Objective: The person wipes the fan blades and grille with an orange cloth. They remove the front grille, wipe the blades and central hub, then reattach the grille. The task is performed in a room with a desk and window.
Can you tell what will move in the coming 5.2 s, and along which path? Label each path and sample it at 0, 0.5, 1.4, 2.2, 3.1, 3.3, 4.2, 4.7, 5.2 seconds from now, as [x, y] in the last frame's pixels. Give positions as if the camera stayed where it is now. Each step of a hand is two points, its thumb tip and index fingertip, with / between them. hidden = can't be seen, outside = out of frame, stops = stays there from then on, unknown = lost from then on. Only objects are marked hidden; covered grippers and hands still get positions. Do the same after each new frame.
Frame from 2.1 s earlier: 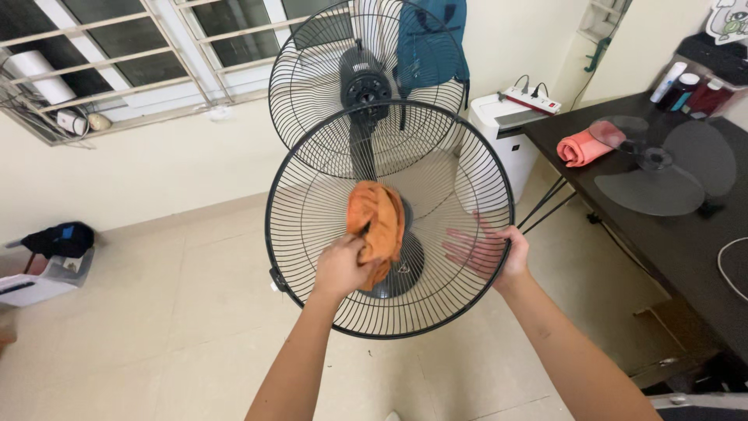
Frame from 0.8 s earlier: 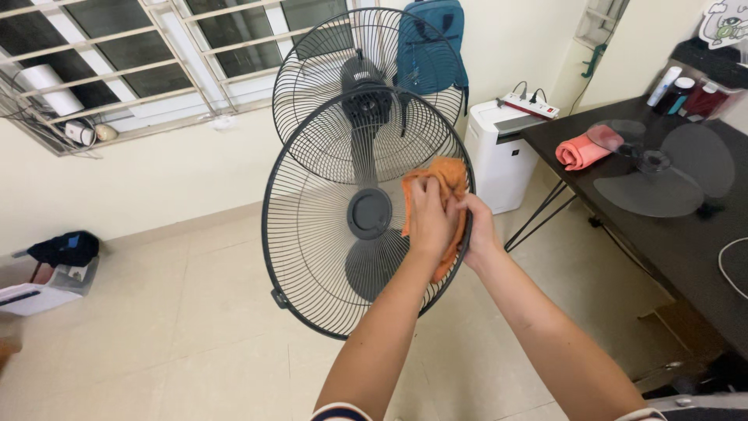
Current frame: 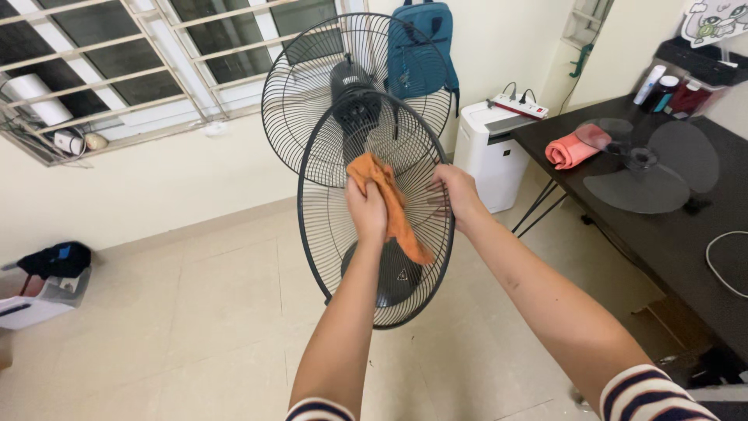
black wire front fan grille: [374, 210] [371, 215] [374, 210] [380, 205] [378, 216] [381, 224] [389, 232] [391, 241] [360, 245]
orange cleaning cloth: [388, 201] [417, 192] [417, 189] [426, 185] [399, 173] [395, 178] [408, 196] [370, 175] [385, 167]
left hand: [371, 178]/[369, 175] [416, 182]/[402, 171] [426, 188]/[416, 174] [434, 193]/[419, 174] [377, 133]/[378, 141] [377, 124]/[384, 134] [390, 152]/[393, 150] [376, 163]/[352, 156] [398, 187]/[396, 172]
right hand: [436, 175]/[435, 178] [435, 174]/[433, 181] [431, 171]/[427, 174] [439, 160]/[434, 161] [426, 189]/[422, 168] [421, 207]/[418, 179] [426, 202]/[426, 158] [436, 189]/[424, 153] [430, 191]/[418, 156]

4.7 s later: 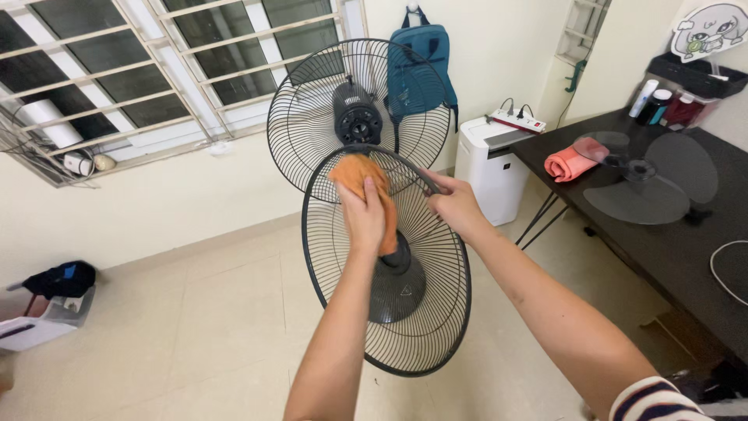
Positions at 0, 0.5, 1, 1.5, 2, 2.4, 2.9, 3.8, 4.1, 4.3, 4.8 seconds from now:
black wire front fan grille: [389, 256] [358, 260] [384, 254] [367, 244] [378, 238] [363, 249] [372, 239] [366, 228] [357, 233] [372, 237] [368, 236]
orange cleaning cloth: [368, 193] [383, 185] [371, 209] [384, 182] [353, 207] [357, 183] [320, 179] [329, 184] [315, 171] [271, 171] [288, 180]
left hand: [374, 181]/[351, 174] [396, 204]/[393, 190] [375, 231]/[372, 214] [396, 203]/[389, 187] [351, 195]/[344, 179] [370, 200]/[360, 185] [320, 170]/[303, 157] [333, 181]/[321, 169] [307, 167]/[295, 155] [251, 161]/[226, 154] [286, 156]/[268, 123]
right hand: [432, 206]/[420, 171] [426, 208]/[414, 174] [430, 204]/[414, 170] [433, 195]/[421, 162] [435, 204]/[418, 170] [436, 211]/[421, 174] [444, 213]/[430, 174] [437, 197]/[419, 159] [446, 193]/[427, 156] [453, 197]/[434, 159] [458, 204]/[438, 162]

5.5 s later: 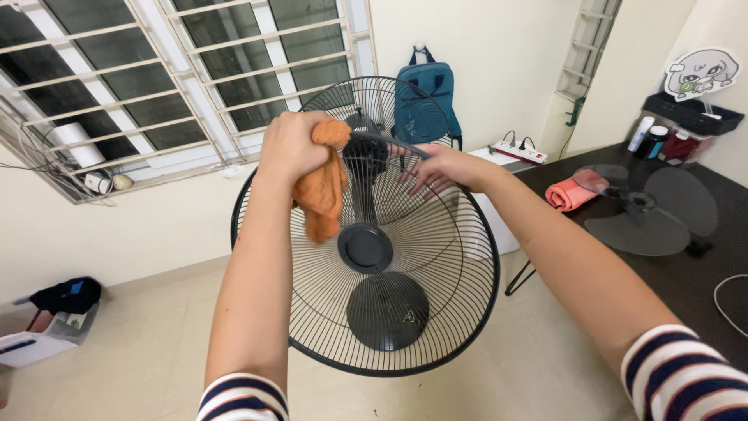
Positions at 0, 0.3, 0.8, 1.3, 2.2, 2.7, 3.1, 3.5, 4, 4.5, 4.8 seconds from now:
black wire front fan grille: [365, 250] [377, 251] [388, 289] [381, 301] [390, 291] [394, 274] [384, 273] [392, 272] [380, 273] [389, 260] [387, 260]
orange cleaning cloth: [323, 180] [333, 174] [345, 224] [407, 226] [402, 208] [368, 228] [357, 195] [379, 258] [359, 204] [346, 234] [284, 225]
left hand: [320, 146]/[332, 126] [324, 153]/[328, 123] [341, 212]/[314, 195] [406, 252]/[413, 223] [397, 231]/[407, 206] [366, 217]/[358, 201] [356, 213]/[353, 186] [377, 249]/[386, 231] [358, 204]/[357, 185] [337, 220]/[324, 201] [291, 210]/[286, 190]
right hand: [421, 179]/[397, 151] [418, 184]/[395, 157] [448, 223]/[434, 214] [445, 227]/[428, 209] [450, 220]/[430, 197] [464, 216]/[441, 188] [455, 217]/[433, 187] [457, 216]/[441, 187] [459, 222]/[438, 193] [476, 220]/[459, 196] [486, 224]/[464, 194]

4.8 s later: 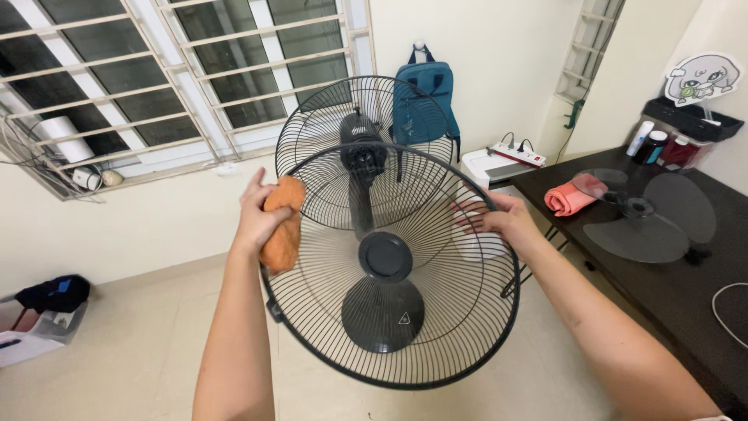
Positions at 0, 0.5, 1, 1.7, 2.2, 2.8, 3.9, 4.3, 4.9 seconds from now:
black wire front fan grille: [387, 261] [375, 264] [379, 267] [377, 278] [389, 267] [397, 277] [404, 272] [394, 272] [390, 271]
orange cleaning cloth: [282, 226] [297, 212] [334, 194] [408, 203] [395, 191] [385, 257] [360, 230] [369, 218] [364, 175]
left hand: [289, 210]/[283, 189] [295, 188]/[299, 175] [332, 178]/[337, 158] [402, 226]/[414, 214] [386, 202]/[394, 181] [377, 253]/[392, 238] [345, 216]/[347, 196] [356, 203]/[336, 190] [372, 195]/[355, 165]
right hand: [488, 224]/[464, 194] [467, 222]/[448, 199] [437, 188]/[417, 172] [449, 195]/[433, 185] [443, 194]/[424, 183] [454, 207]/[432, 190] [460, 205]/[440, 187] stops

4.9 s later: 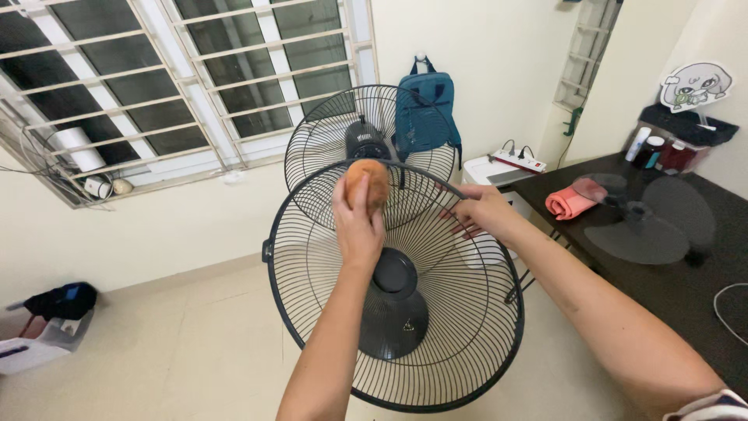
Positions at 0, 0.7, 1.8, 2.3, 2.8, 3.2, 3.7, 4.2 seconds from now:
black wire front fan grille: [395, 280] [400, 279] [386, 280] [392, 281] [388, 284] [383, 269] [373, 275] [376, 292]
orange cleaning cloth: [368, 186] [393, 239] [362, 194] [379, 249] [324, 221] [338, 225] [377, 226] [387, 187]
left hand: [377, 205]/[359, 176] [377, 257]/[395, 232] [353, 219]/[360, 191] [364, 265]/[378, 245] [294, 186]/[327, 181] [313, 194]/[336, 192] [362, 181]/[381, 189] [390, 203]/[374, 175]
right hand: [463, 211]/[442, 197] [468, 216]/[450, 203] [476, 227]/[453, 206] [481, 233]/[461, 204] [478, 244]/[459, 215] [464, 244]/[452, 216] [413, 217]/[400, 203] [436, 202]/[420, 199]

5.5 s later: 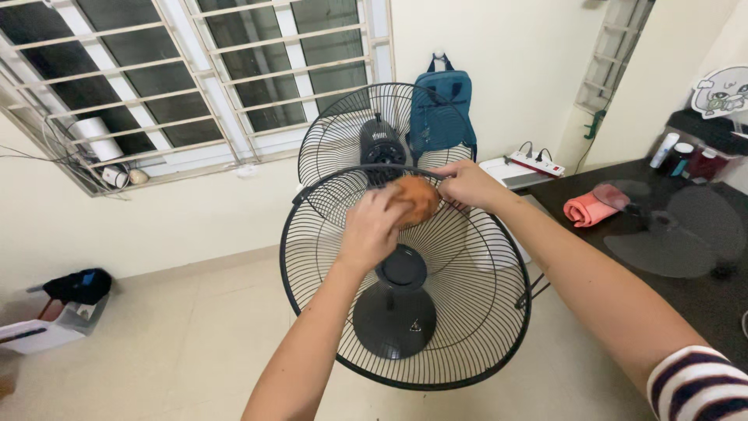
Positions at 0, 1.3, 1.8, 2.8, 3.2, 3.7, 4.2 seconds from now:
black wire front fan grille: [403, 272] [406, 284] [402, 280] [392, 272] [395, 270] [385, 275] [392, 268]
orange cleaning cloth: [414, 201] [403, 229] [378, 191] [358, 186] [391, 239] [372, 184] [416, 198]
left hand: [391, 227]/[405, 211] [390, 243]/[396, 236] [365, 216]/[372, 200] [348, 208]/[354, 188] [380, 251]/[388, 242] [383, 198]/[357, 179] [412, 210]/[400, 191]
right hand: [442, 191]/[424, 177] [446, 200]/[428, 190] [451, 198]/[430, 186] [455, 194]/[439, 191] [460, 197]/[438, 180] [448, 197]/[433, 195] [456, 192]/[436, 178]

